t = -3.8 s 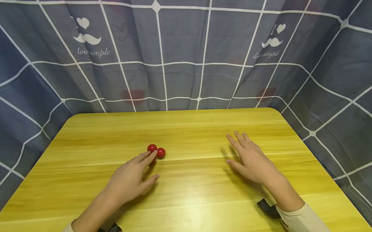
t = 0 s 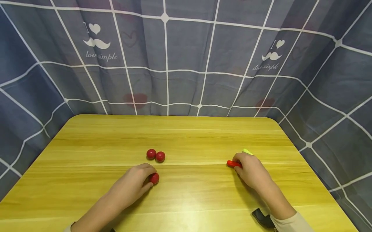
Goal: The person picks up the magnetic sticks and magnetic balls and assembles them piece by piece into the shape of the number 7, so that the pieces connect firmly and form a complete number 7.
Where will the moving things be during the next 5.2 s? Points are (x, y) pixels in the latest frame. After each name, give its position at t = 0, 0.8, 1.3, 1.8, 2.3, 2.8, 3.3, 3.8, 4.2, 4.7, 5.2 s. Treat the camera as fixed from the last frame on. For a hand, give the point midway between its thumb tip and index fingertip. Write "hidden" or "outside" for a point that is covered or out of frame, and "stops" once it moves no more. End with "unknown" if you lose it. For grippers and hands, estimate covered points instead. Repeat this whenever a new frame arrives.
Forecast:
red magnetic ball: (160, 157) (160, 157) (160, 157) (160, 157) (160, 157) (160, 157) (160, 157) (160, 157) (160, 156) (161, 159) (168, 162)
red magnetic stick: (234, 164) (220, 169) (207, 174) (191, 177) (176, 180) (168, 182) stops
right hand: (235, 167) (220, 172) (206, 177) (190, 180) (175, 184) (169, 184) (168, 184) (164, 171) (159, 161) (158, 161) (165, 164)

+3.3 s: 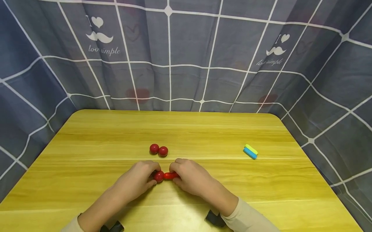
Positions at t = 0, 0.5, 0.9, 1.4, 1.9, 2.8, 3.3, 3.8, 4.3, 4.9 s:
red magnetic ball: (163, 151) (163, 151) (162, 152) (164, 154) (171, 158) (185, 168) (186, 172) stops
right hand: (171, 179) (167, 166) (162, 156) (161, 156) (169, 159) (182, 169) (183, 174) (181, 177) (193, 168) (232, 153)

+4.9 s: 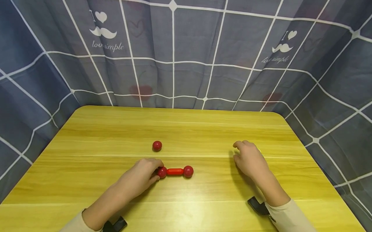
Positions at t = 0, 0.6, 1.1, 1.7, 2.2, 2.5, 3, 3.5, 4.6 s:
blue magnetic stick: (251, 151) (249, 150) (249, 153) (246, 157) (242, 159) (237, 161) (230, 163) (223, 167) (206, 174)
right hand: (235, 152) (248, 153) (252, 157) (246, 161) (240, 163) (236, 164) (229, 167) (222, 170) (205, 178)

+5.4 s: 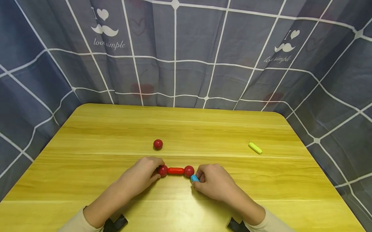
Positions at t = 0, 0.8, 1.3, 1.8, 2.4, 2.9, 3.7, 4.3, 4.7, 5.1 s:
blue magnetic stick: (195, 180) (189, 186) stops
yellow-green magnetic stick: (255, 148) (255, 148) (255, 148) (255, 148) (255, 148) (251, 149) (240, 153) (222, 170) (206, 187) (196, 204)
right hand: (195, 184) (188, 188) (188, 189) (205, 170) (250, 146) (252, 149) (242, 157) (219, 169) (204, 188) (194, 204)

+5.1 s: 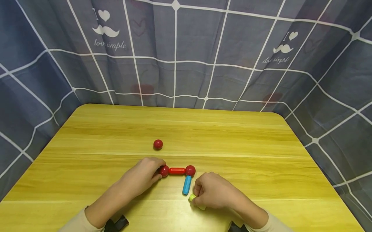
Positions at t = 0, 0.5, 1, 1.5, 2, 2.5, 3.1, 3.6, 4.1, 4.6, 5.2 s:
red magnetic ball: (164, 171) (165, 171) (164, 170) (164, 170) (164, 170) (164, 170) (165, 170) (168, 166) (172, 158) (172, 153) (172, 153)
red magnetic ball: (190, 171) (190, 171) (190, 171) (190, 171) (190, 171) (190, 171) (190, 171) (193, 167) (196, 159) (196, 154) (196, 154)
red magnetic stick: (177, 171) (177, 171) (177, 171) (177, 171) (177, 171) (177, 171) (177, 171) (180, 166) (184, 158) (184, 154) (184, 154)
blue magnetic stick: (187, 185) (187, 185) (187, 185) (187, 185) (187, 185) (187, 185) (187, 185) (190, 178) (193, 170) (196, 159) (196, 159)
yellow-green magnetic stick: (196, 202) (189, 208) (186, 208) (186, 209) (187, 211) (185, 208) (185, 203) (185, 198) (189, 188) (190, 183) (190, 184)
left hand: (162, 175) (162, 175) (161, 175) (162, 175) (162, 175) (162, 175) (162, 174) (164, 169) (168, 162) (159, 144) (156, 150)
right hand: (194, 204) (189, 211) (185, 212) (180, 214) (189, 207) (185, 211) (186, 206) (185, 199) (187, 189) (188, 184) (185, 186)

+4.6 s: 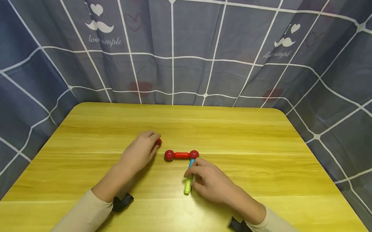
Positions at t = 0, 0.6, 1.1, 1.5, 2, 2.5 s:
red magnetic ball: (158, 142) (154, 148) (157, 163) (169, 177) (181, 191) hidden
left hand: (157, 143) (154, 149) (155, 167) (168, 181) (181, 194) unknown

